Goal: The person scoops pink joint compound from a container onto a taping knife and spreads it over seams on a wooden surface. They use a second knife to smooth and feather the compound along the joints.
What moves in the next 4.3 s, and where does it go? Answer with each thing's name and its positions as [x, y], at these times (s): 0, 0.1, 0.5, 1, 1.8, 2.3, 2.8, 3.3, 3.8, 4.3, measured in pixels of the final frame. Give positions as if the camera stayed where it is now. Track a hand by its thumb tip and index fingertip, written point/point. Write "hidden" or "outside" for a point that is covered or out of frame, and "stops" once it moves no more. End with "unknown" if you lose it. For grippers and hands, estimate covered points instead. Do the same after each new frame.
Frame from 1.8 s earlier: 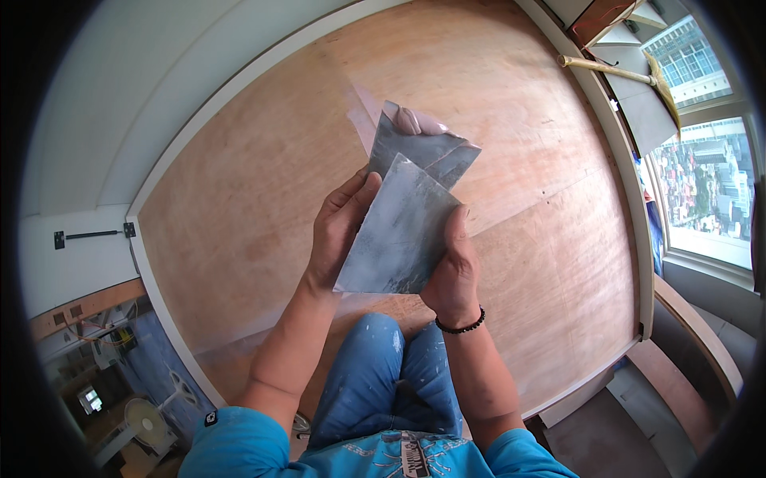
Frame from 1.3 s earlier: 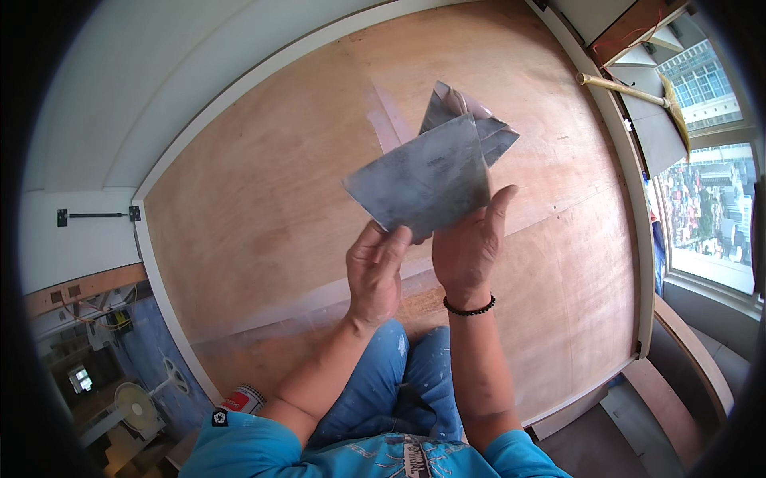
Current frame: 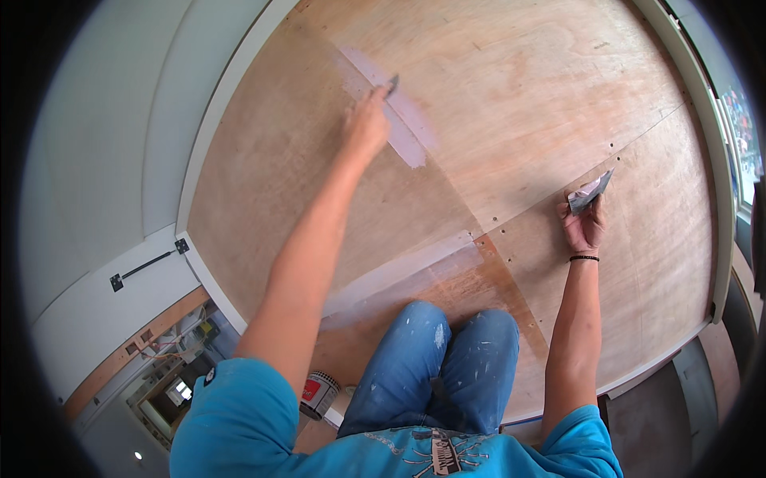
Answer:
small steel scraper blade: [588, 194] [588, 193] [585, 182] [581, 199] [519, 73] [515, 86] [512, 90] stops
large steel scraper blade: [390, 87] [412, 118] [440, 173] [447, 235] [274, 44] [332, 26] [317, 23] [323, 22] [309, 12] [305, 14]
left hand: [380, 106]/[385, 86] [403, 141]/[409, 115] [434, 182]/[438, 170] [416, 237]/[422, 210] [269, 48]/[274, 47] [327, 40]/[333, 27] [313, 49]/[318, 28] [316, 34]/[314, 18] [317, 27]/[302, 9] [317, 27]/[303, 11]
right hand: [601, 198]/[590, 184] [600, 197]/[589, 183] [604, 190]/[595, 173] [642, 233]/[616, 169] [542, 59]/[540, 76] [542, 76]/[543, 94] stops

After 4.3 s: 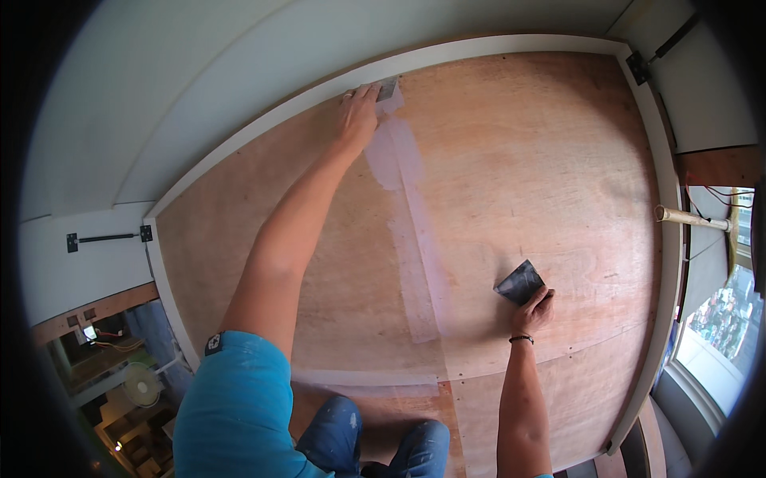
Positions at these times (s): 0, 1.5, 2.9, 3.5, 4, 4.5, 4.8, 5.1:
small steel scraper blade: [519, 283] [520, 282] [521, 276] [458, 377] [443, 447] [552, 350] [562, 360] [566, 360]
large steel scraper blade: [381, 91] [390, 108] [427, 270] [371, 419] [395, 468] [318, 178] [351, 106] [372, 162]
left hand: [384, 114]/[379, 86] [377, 124]/[390, 106] [420, 280]/[431, 258] [374, 428]/[381, 410] [382, 466]/outside [317, 191]/[316, 175] [344, 114]/[353, 100] [358, 177]/[369, 154]
right hand: [546, 286]/[538, 293] [545, 284]/[537, 292] [546, 280]/[539, 287] [491, 384]/[481, 361] [476, 448]/[457, 437] [567, 353]/[560, 343] [575, 357]/[574, 346] [574, 358]/[572, 349]

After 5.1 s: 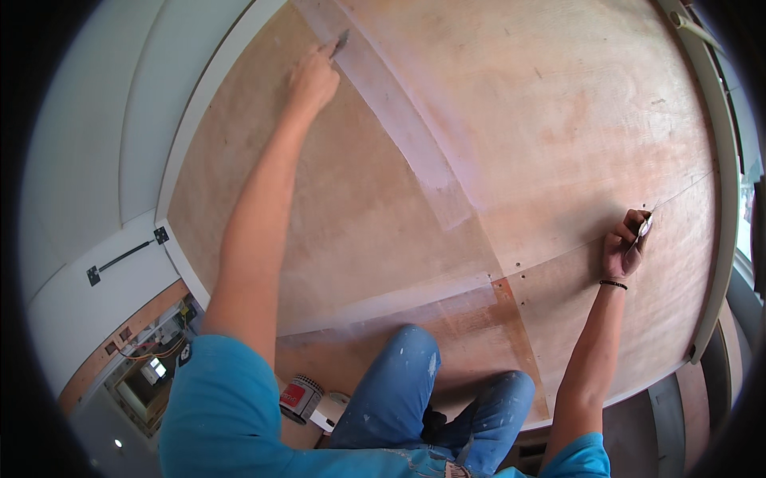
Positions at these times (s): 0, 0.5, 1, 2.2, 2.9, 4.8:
small steel scraper blade: [643, 229] [633, 227] [630, 223] [606, 353] [603, 424] [616, 343]
large steel scraper blade: [339, 44] [471, 214] [347, 21] [368, 90] [483, 428] [585, 231]
left hand: [329, 62]/[334, 39] [450, 228]/[461, 199] [344, 29]/[352, 12] [366, 101]/[366, 85] [475, 432]/[489, 419] [573, 224]/[595, 228]
right hand: [651, 226]/[647, 213] [647, 219]/[642, 206] [644, 216]/[636, 201] [630, 362]/[626, 341] [630, 447]/[647, 409] [629, 360]/[617, 346]

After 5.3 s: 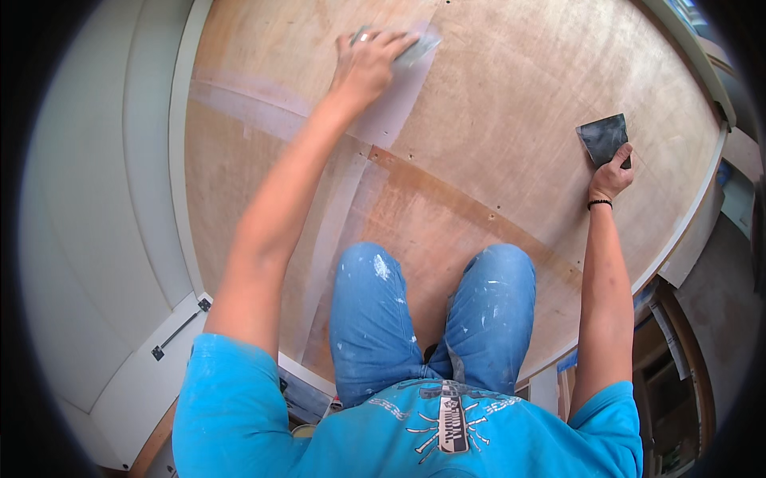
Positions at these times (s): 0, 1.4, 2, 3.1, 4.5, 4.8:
small steel scraper blade: [603, 139] [606, 142] [523, 181] [391, 259] [514, 234] [513, 230]
large steel scraper blade: [405, 48] [407, 94] [317, 209] [324, 281] [336, 132] [329, 112]
left hand: [380, 58]/[414, 38] [390, 106]/[419, 90] [318, 231]/[316, 202] [294, 276]/[297, 245] [351, 145]/[338, 123] [331, 135]/[325, 115]
right hand: [630, 143]/[614, 145] [631, 144]/[616, 146] [567, 168]/[541, 152] [454, 256]/[404, 213] [539, 217]/[516, 216] [539, 217]/[515, 214]

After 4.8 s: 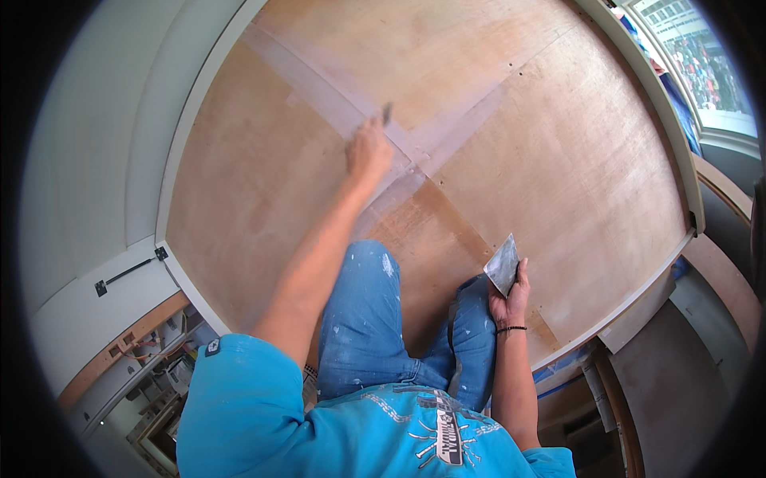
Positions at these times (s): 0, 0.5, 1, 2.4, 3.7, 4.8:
small steel scraper blade: [503, 265] [502, 266] [497, 260] [526, 261] [549, 271] [589, 395]
large steel scraper blade: [384, 116] [405, 152] [336, 96] [351, 86] [299, 89] [444, 430]
left hand: [380, 137]/[378, 117] [414, 166]/[411, 141] [340, 93]/[341, 89] [348, 102]/[348, 82] [297, 98]/[296, 81] [418, 432]/[438, 405]
right hand: [526, 260]/[508, 253] [525, 259]/[506, 251] [522, 255]/[504, 248] [549, 253]/[533, 242] [575, 264]/[560, 248] [632, 413]/[642, 368]

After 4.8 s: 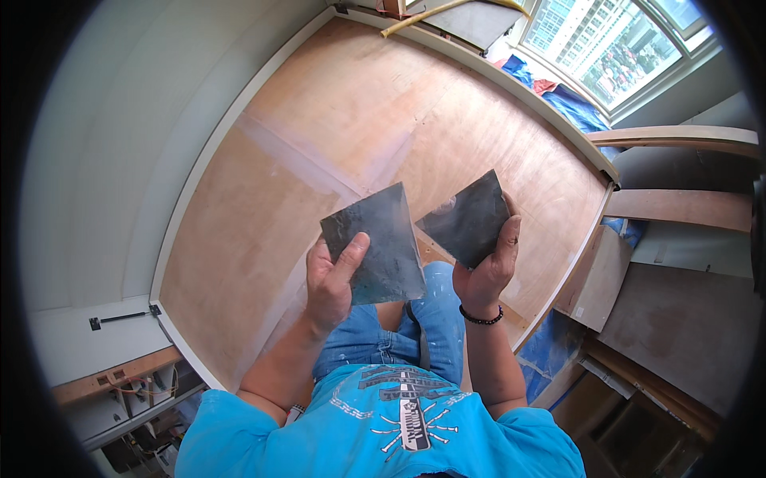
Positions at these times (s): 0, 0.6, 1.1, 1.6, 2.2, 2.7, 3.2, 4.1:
small steel scraper blade: [469, 220] [448, 329] [440, 339] [403, 317] [271, 349] [183, 390] [142, 262] [152, 290]
large steel scraper blade: [376, 246] [412, 409] [284, 343] [260, 318] [241, 317] [190, 240] [320, 168] [271, 185]
left hand: [357, 237]/[365, 220] [412, 430]/[423, 434] [283, 346]/[277, 316] [249, 318]/[245, 301] [286, 379]/[282, 368] [180, 399]/[181, 391] [135, 266]/[132, 257] [149, 296]/[152, 294]
right hand: [520, 223]/[497, 192] [470, 323]/[442, 312] [472, 331]/[442, 307] [434, 311]/[409, 291] [281, 334]/[266, 332] [202, 247]/[192, 223] [320, 155]/[323, 157] [262, 177]/[266, 170]

